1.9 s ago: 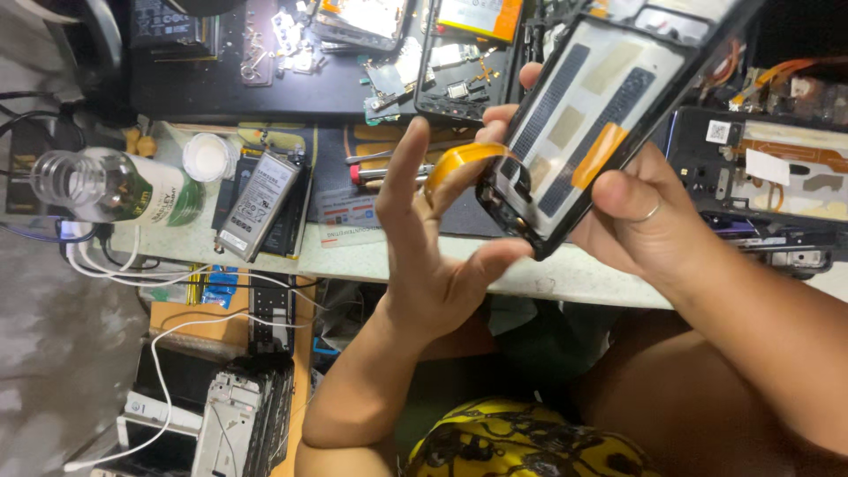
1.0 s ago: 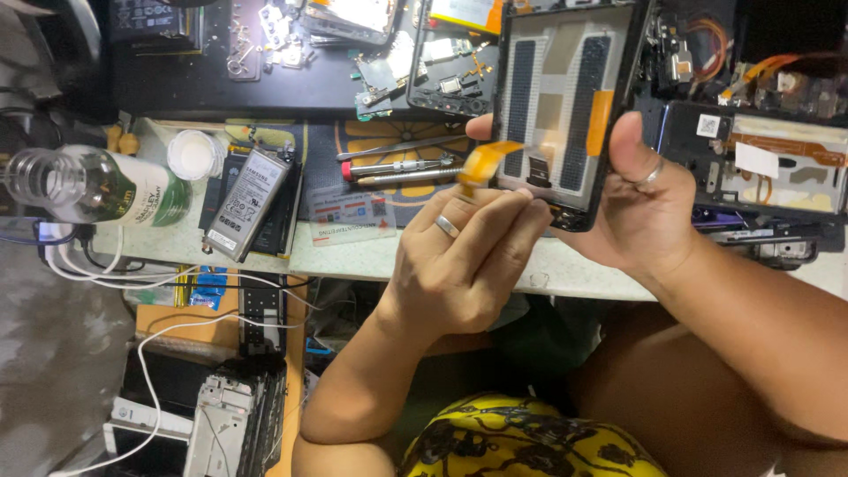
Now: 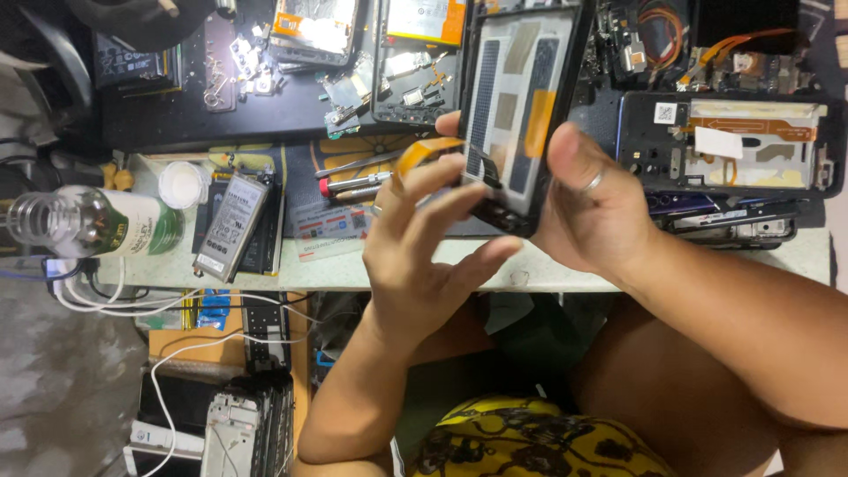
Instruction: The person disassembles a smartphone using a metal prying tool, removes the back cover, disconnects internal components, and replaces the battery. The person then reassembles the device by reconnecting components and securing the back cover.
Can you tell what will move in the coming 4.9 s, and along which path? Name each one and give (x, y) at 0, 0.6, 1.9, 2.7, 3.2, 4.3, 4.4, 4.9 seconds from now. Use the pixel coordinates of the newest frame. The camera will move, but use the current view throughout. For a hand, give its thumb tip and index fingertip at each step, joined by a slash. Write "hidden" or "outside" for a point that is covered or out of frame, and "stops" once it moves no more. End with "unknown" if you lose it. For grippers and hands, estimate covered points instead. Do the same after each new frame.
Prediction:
black phone midframe with silver battery bay: (522, 95) (532, 90) (326, 93) (464, 238) stops
display panel with orange flex cable: hidden hidden (607, 74) (727, 77) (716, 64) (572, 26) (551, 11) (501, 68)
left hand: (514, 232)/(481, 188) (491, 246)/(455, 176) (371, 222)/(355, 169) (409, 287)/(404, 244) (501, 187)/(494, 184) (544, 176)/outside (544, 147)/outside (494, 82)/(471, 24)
right hand: (571, 133)/(471, 117) (508, 224)/(502, 96) (593, 154)/(594, 49) (818, 60)/(736, 35) (791, 22)/(702, 24) (633, 66)/(524, 72) (577, 118)/(516, 86) (517, 189)/(500, 135)

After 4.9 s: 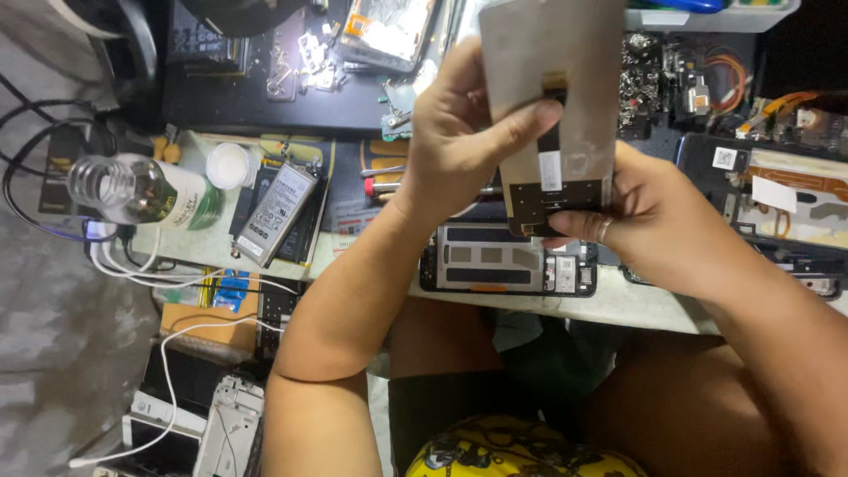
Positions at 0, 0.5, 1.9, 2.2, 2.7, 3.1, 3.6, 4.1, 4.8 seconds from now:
black phone midframe with silver battery bay: (506, 261) (506, 261) (506, 261) (506, 261) (490, 260) (525, 191) (581, 58) (593, 64) (595, 91)
display panel with orange flex cable: (553, 106) (558, 168) (350, 24) (355, 29) (402, 7) stops
left hand: (544, 118)/(527, 63) (555, 154)/(551, 107) (335, 32)/(309, 10) (341, 21)/(315, 1) (354, 30)/(346, 66) (463, 132)/(459, 121) (467, 100)/(484, 85) (484, 141)/(502, 103) (520, 197)/(530, 151)
right hand: (551, 220)/(538, 167) (544, 205)/(535, 184) (602, 128)/(559, 146) (514, 268)/(499, 224) (553, 297)/(505, 212) (575, 258)/(560, 167) (652, 132)/(726, 23) (647, 124)/(709, 18) (618, 148)/(689, 29)

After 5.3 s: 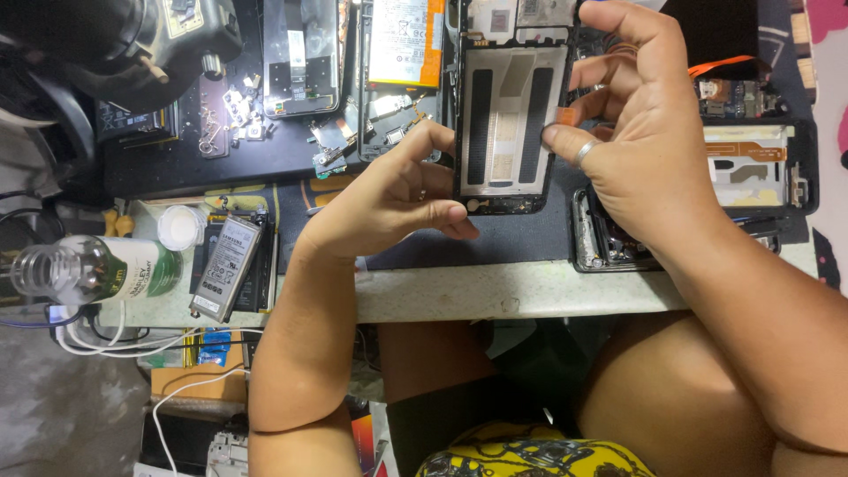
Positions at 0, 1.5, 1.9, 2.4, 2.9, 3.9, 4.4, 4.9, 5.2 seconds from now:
black phone midframe with silver battery bay: (515, 95) (530, 135) (527, 135) (540, 106) (668, 56) (621, 89) (613, 104) (601, 104) (573, 117)
white battery with orange and yellow tape: (405, 38) (405, 38) (405, 38) (405, 38) (405, 38) (435, 24) (431, 32) (401, 6) (408, 52)
left hand: (463, 206)/(464, 163) (501, 268)/(493, 211) (504, 267)/(495, 212) (427, 178)/(437, 135) (346, 111)/(339, 103) (436, 15)/outside (432, 25)/(401, 5) outside outside/(386, 2)
right hand: (550, 143)/(591, 24) (550, 102)/(563, 81) (551, 107)/(560, 80) (597, 124)/(605, 95) (727, 61)/(692, 53) (635, 84)/(616, 54) (627, 94)/(607, 68) (620, 91)/(597, 68) (609, 96)/(588, 68)

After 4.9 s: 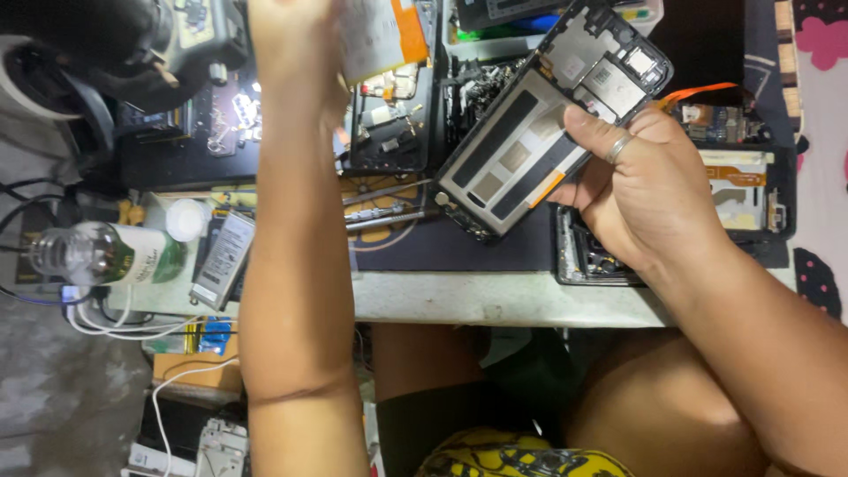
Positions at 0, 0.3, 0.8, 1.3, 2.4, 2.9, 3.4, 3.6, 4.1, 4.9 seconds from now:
black phone midframe with silver battery bay: (550, 122) (531, 133) (544, 117) (552, 120) (512, 210) (560, 118) (535, 105) (537, 103) (540, 105) (524, 111)
white battery with orange and yellow tape: (382, 29) (386, 69) (370, 75) (334, 119) (519, 122) (490, 100) (516, 131) (521, 129) (513, 128) (515, 138)
left hand: outside (359, 22)/(369, 25) (315, 37)/(361, 36) (304, 34)/(377, 89) (485, 149)/(490, 98) (460, 107)/(456, 81) (493, 129)/(488, 103) (490, 130)/(489, 101) (483, 129)/(481, 97) (501, 134)/(474, 130)
right hand: (572, 112)/(554, 91) (563, 116)/(548, 90) (543, 155)/(565, 55) (555, 153)/(577, 47) (542, 137)/(528, 124) (561, 147)/(566, 77) (558, 146)/(611, 44) (559, 142)/(621, 36) (565, 140)/(629, 35) (541, 141)/(609, 37)

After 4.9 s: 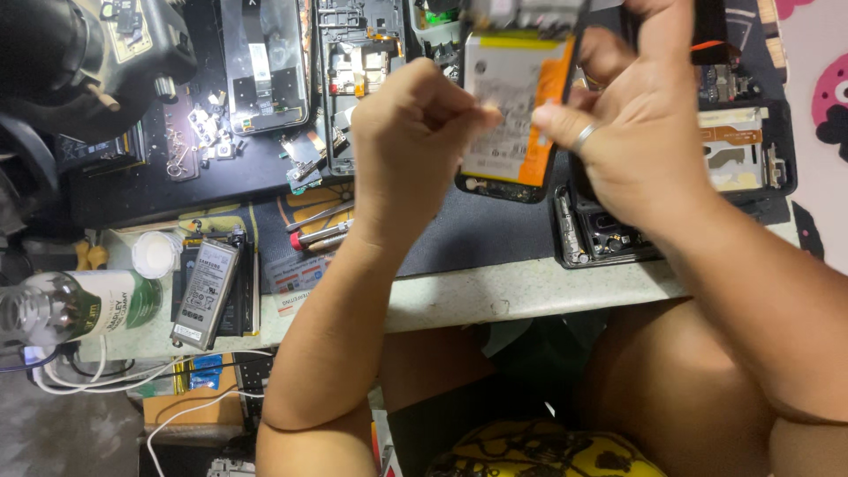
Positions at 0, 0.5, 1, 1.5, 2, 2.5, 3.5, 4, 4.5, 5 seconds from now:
black phone midframe with silver battery bay: (519, 80) (526, 69) (527, 57) (533, 52) (532, 54) (535, 53) (537, 43) (533, 33) (538, 35) (560, 22)
white battery with orange and yellow tape: (514, 110) (526, 90) (527, 76) (532, 73) (532, 75) (533, 74) (536, 68) (531, 61) (533, 63) (553, 49)
left hand: (497, 109)/(468, 108) (494, 103)/(485, 76) (507, 130)/(485, 70) (515, 134)/(487, 61) (511, 135)/(488, 61) (515, 133)/(490, 59) (516, 134)/(492, 65) (510, 127)/(486, 58) (492, 98)/(483, 45) (405, 71)/(407, 65)
right hand: (540, 111)/outside (560, 98)/outside (533, 101)/(551, 43) (544, 100)/(563, 43) (547, 100)/(567, 38) (543, 101)/(564, 40) (543, 101)/(566, 38) (547, 101)/(569, 29) (556, 49)/(568, 52) (585, 37)/(581, 21)

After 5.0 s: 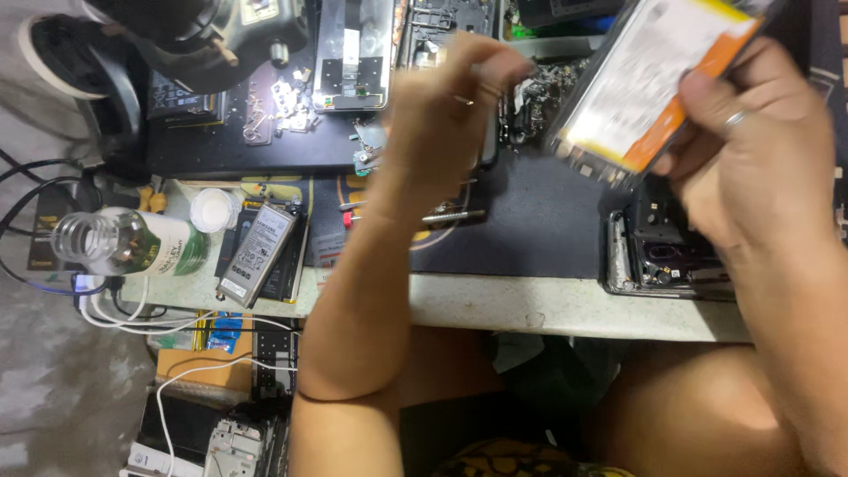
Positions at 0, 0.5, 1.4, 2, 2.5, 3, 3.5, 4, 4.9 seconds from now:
black phone midframe with silver battery bay: (669, 53) (691, 55) (689, 56) (690, 58) (688, 56) (712, 49) (704, 54) (692, 60) (669, 52)
white battery with orange and yellow tape: (655, 77) (677, 72) (672, 74) (647, 77) (655, 71) (682, 66) (668, 72) (658, 71) (628, 55)
black plastic rear phone housing: (448, 33) (454, 73) outside (688, 62) (680, 61) (704, 55) (696, 58) (687, 63) (666, 55)
left hand: (512, 70)/(512, 66) (423, 85)/(398, 98) (428, 25)/(413, 42) (641, 150)/(642, 130) (645, 156)/(651, 107) (641, 152)/(631, 39) (609, 156)/(633, 34) (588, 154)/(631, 32) (528, 72)/outside
right hand: (691, 71)/(690, 56) (728, 58)/(737, 39) (705, 66)/(701, 36) (814, 53)/(679, 19) (722, 67)/(691, 37) (768, 51)/(723, 19) (793, 44)/(724, 55) outside (842, 48)/(798, 15)

